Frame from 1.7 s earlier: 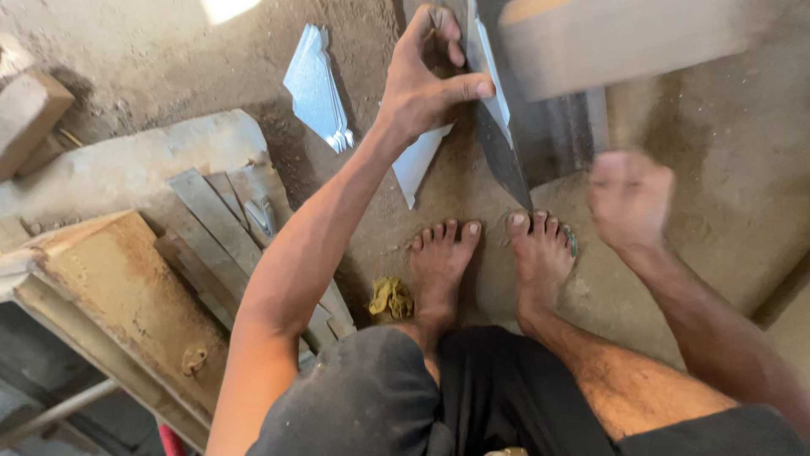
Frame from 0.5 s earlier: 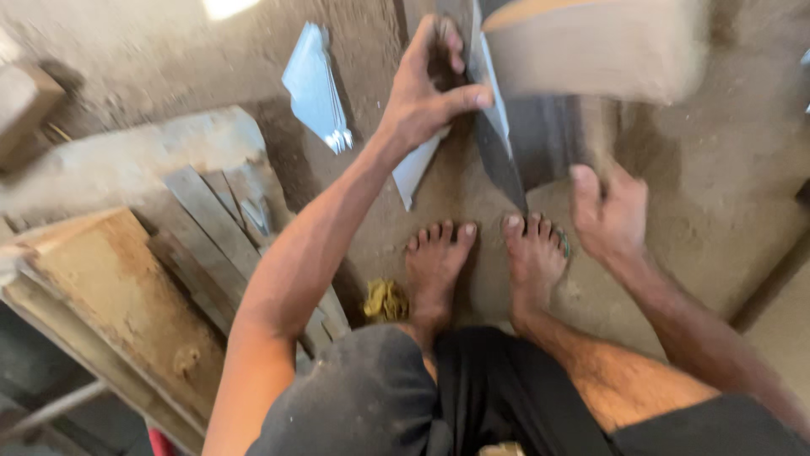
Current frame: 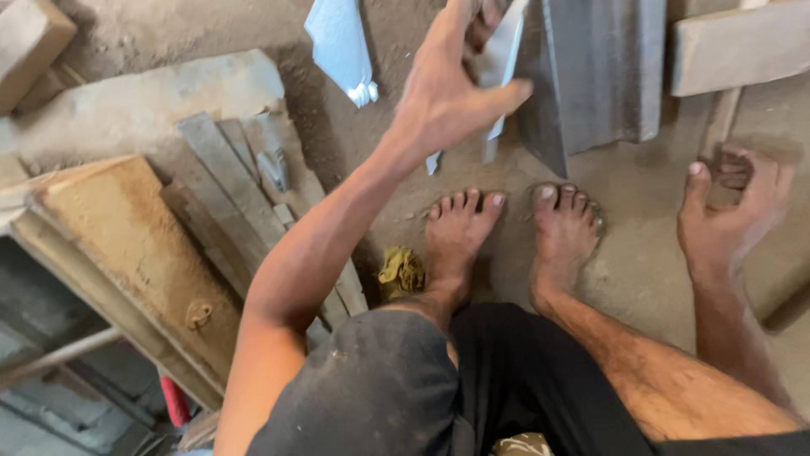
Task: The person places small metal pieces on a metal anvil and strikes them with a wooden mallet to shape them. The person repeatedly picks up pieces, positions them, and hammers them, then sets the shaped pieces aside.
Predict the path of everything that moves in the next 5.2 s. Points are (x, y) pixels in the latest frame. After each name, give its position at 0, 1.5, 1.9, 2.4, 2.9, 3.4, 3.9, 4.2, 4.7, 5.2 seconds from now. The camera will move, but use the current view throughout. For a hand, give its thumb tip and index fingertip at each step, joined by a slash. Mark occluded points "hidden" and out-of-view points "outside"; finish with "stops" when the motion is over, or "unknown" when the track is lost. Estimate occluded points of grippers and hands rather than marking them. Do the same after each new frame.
wooden mallet: (737, 70) (740, 65) (740, 65) (740, 65) (740, 65) (740, 65) (740, 65) (740, 67) (746, 69) (657, 35)
stack of triangular metal pieces: (504, 61) (446, 155) stops
stack of triangular metal pieces: (340, 46) (523, 122) (534, 143) (500, 24) (495, 26) (498, 21) (478, 0) outside (493, 10) (526, 16)
left hand: (517, 87)/(487, 20) (498, 175)/(514, 86) (523, 192)/(528, 92) (500, 70)/(478, 3) (486, 63)/outside (492, 63)/outside (467, 27)/outside (472, 22)/outside (473, 29)/outside (520, 31)/outside
right hand: (699, 179)/(723, 164) (542, 163)/(576, 61) (524, 173)/(546, 67) (523, 116)/(527, 44) (516, 110)/(519, 47) (517, 107)/(519, 49) (680, 135)/(738, 109) (685, 186)/(688, 179) (670, 193)/(663, 194) (663, 171)/(638, 175)

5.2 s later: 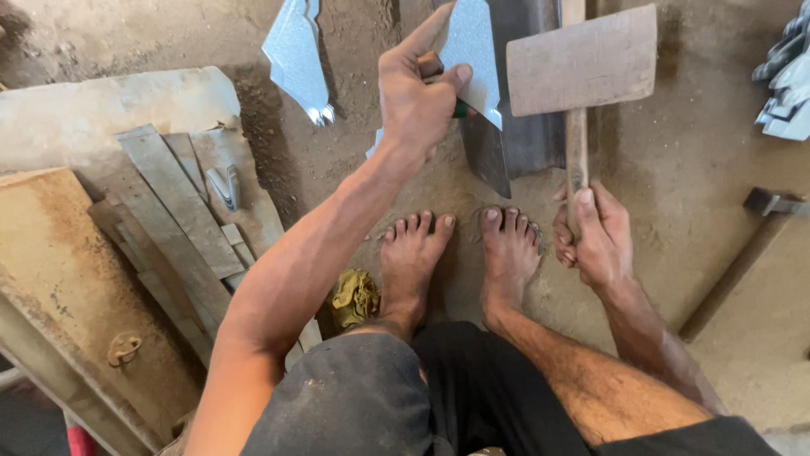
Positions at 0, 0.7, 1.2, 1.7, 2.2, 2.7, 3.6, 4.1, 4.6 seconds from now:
wooden mallet: (580, 79) (685, 52) outside (769, 170) outside (752, 54) (659, 38) outside (703, 0)
left hand: (467, 71)/(450, 2) (470, 76)/(455, 16) (472, 80)/(460, 20) (468, 77)/(455, 21) (470, 75)/(458, 23) (475, 67)/(466, 27) (475, 65)/(465, 50) (483, 75)/(472, 60) (479, 83)/(469, 68)
right hand: (593, 198)/(573, 202) (629, 166)/(600, 178) (805, 263)/(748, 257) (681, 215)/(656, 215) (690, 182)/(659, 195) (680, 186)/(649, 196) (700, 204)/(671, 212) (752, 198)/(695, 208) (660, 163)/(630, 187)

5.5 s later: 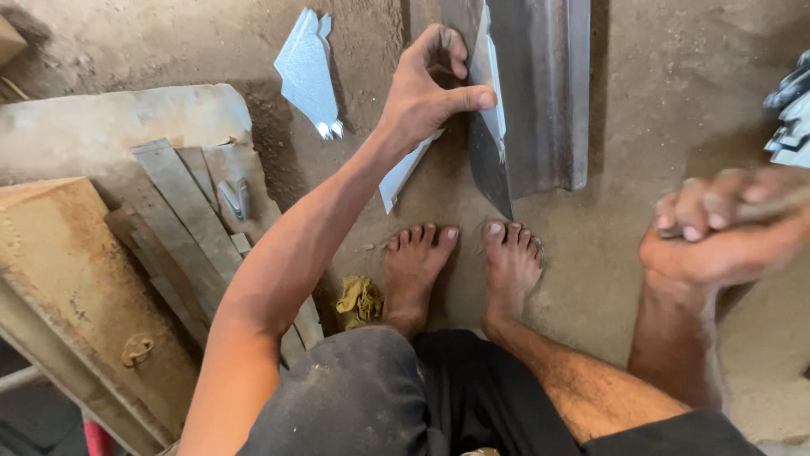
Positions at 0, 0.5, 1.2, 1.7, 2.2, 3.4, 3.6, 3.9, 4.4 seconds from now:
wooden mallet: (778, 205) (665, 54) (766, 201) (756, 121) (668, 107) (660, 106) stops
stack of triangular metal pieces: (489, 79) (487, 80) (486, 84) (485, 90) (477, 87) (396, 186) stops
stack of triangular metal pieces: (306, 71) (306, 71) (306, 71) (306, 71) (306, 71) (309, 56) (306, 55) (347, 87) (499, 214)
left hand: (493, 102)/(459, 64) (493, 104)/(460, 62) (493, 102)/(459, 60) (495, 106)/(462, 58) (525, 86)/(478, 47) (313, 76)/(281, 36) (310, 74)/(284, 37) (358, 92)/(344, 41) (491, 249)/(514, 161)
right hand: (746, 190)/(672, 199) (670, 186)/(625, 198) (673, 206)/(617, 220) (685, 160)/(629, 188) (633, 203)/(660, 204) (634, 213)/(647, 205) (640, 207)/(651, 200) (609, 200)/(636, 187) (490, 223)/(507, 144)

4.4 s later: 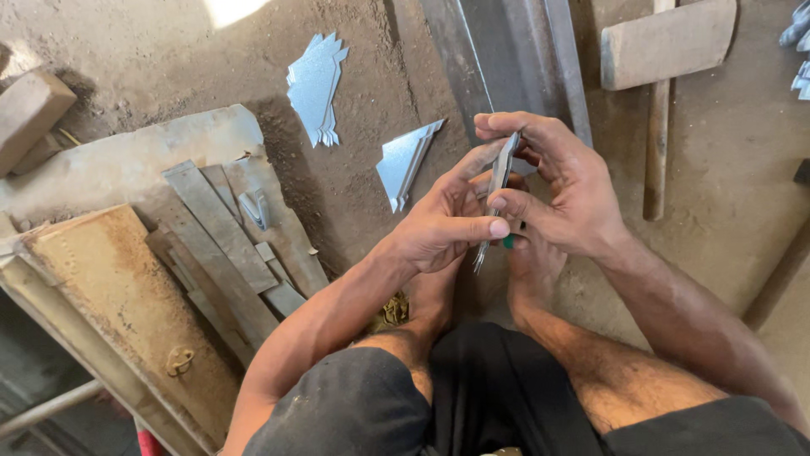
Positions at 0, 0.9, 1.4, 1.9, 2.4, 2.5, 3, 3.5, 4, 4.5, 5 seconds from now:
wooden mallet: (664, 66) (664, 66) (664, 66) (664, 66) (664, 66) (669, 62) (636, 86) (634, 64) (632, 38) (714, 126) outside
stack of triangular metal pieces: (499, 184) (452, 86) (450, 86) (451, 81) (412, 68) (440, 66) (467, 67) (475, 69) stops
left hand: (502, 227)/(516, 140) (454, 126)/(436, 75) (451, 113)/(435, 64) (449, 111)/(433, 63) (422, 83)/(403, 31) (432, 82)/(415, 27) (469, 84)/(450, 25) (473, 84)/(455, 26) (475, 83)/(460, 26) (475, 84)/(465, 26) (475, 88)/(461, 32)
right hand: (496, 200)/(502, 119) (477, 157)/(471, 93) (472, 153)/(470, 100) (471, 152)/(468, 98) (613, 144)/(650, 112) (639, 164)/(676, 143) (614, 214)/(610, 205) (762, 205)/(738, 198) (635, 153)/(612, 164) (790, 194)/(747, 182) (722, 189)/(693, 186)

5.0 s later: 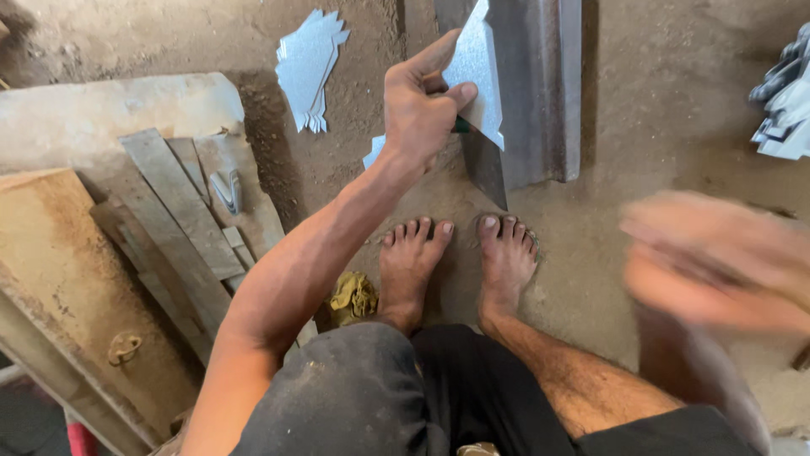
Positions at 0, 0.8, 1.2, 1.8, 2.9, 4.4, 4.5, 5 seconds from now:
wooden mallet: (759, 279) (744, 187) (568, 67) (724, 203) (681, 47) (727, 131) (737, 212) (728, 185)
left hand: (471, 90)/(464, 29) (468, 92)/(461, 41) (468, 85)/(466, 45) (478, 88)/(466, 63) (479, 91)/(462, 75) (483, 95)/(446, 50) stops
right hand: (684, 223)/(657, 215) (657, 199)/(631, 206) (616, 178)/(602, 194) (633, 200)/(617, 218) (599, 178)/(590, 198) (688, 182)/(624, 196) (691, 195)/(629, 196) (684, 204)/(631, 218)

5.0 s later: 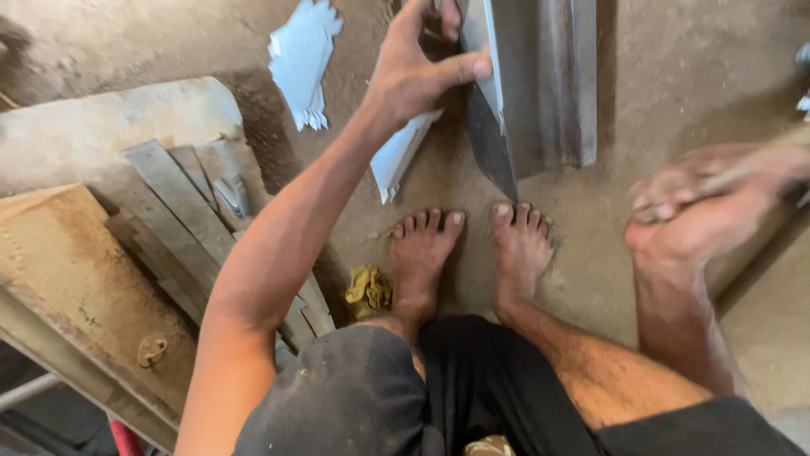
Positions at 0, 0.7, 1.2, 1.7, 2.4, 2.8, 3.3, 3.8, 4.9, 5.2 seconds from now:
wooden mallet: (766, 158) (672, 68) (660, 78) stops
stack of triangular metal pieces: (485, 53) (476, 55) (394, 146) (383, 163) stops
stack of triangular metal pieces: (302, 61) (302, 61) (302, 61) (314, 31) (314, 28) (319, 29) (503, 190) (419, 74) (453, 55) (449, 57)
left hand: (490, 68)/(448, 32) (510, 46)/(461, 9) (405, 154)/(380, 100) (321, 63)/(282, 9) (320, 63)/(282, 18) (318, 53)/(293, 8) (495, 235)/(512, 139) (458, 113)/(423, 49) (450, 87)/(437, 21) (439, 87)/(422, 28)
right hand: (715, 178)/(655, 196) (638, 168)/(637, 185) (648, 164)/(660, 153) (635, 159)/(644, 154) (631, 159)/(642, 159) (635, 162)/(646, 154) (473, 206)/(487, 111) (495, 160)/(557, 61) (463, 136)/(465, 78) (463, 131)/(466, 78)

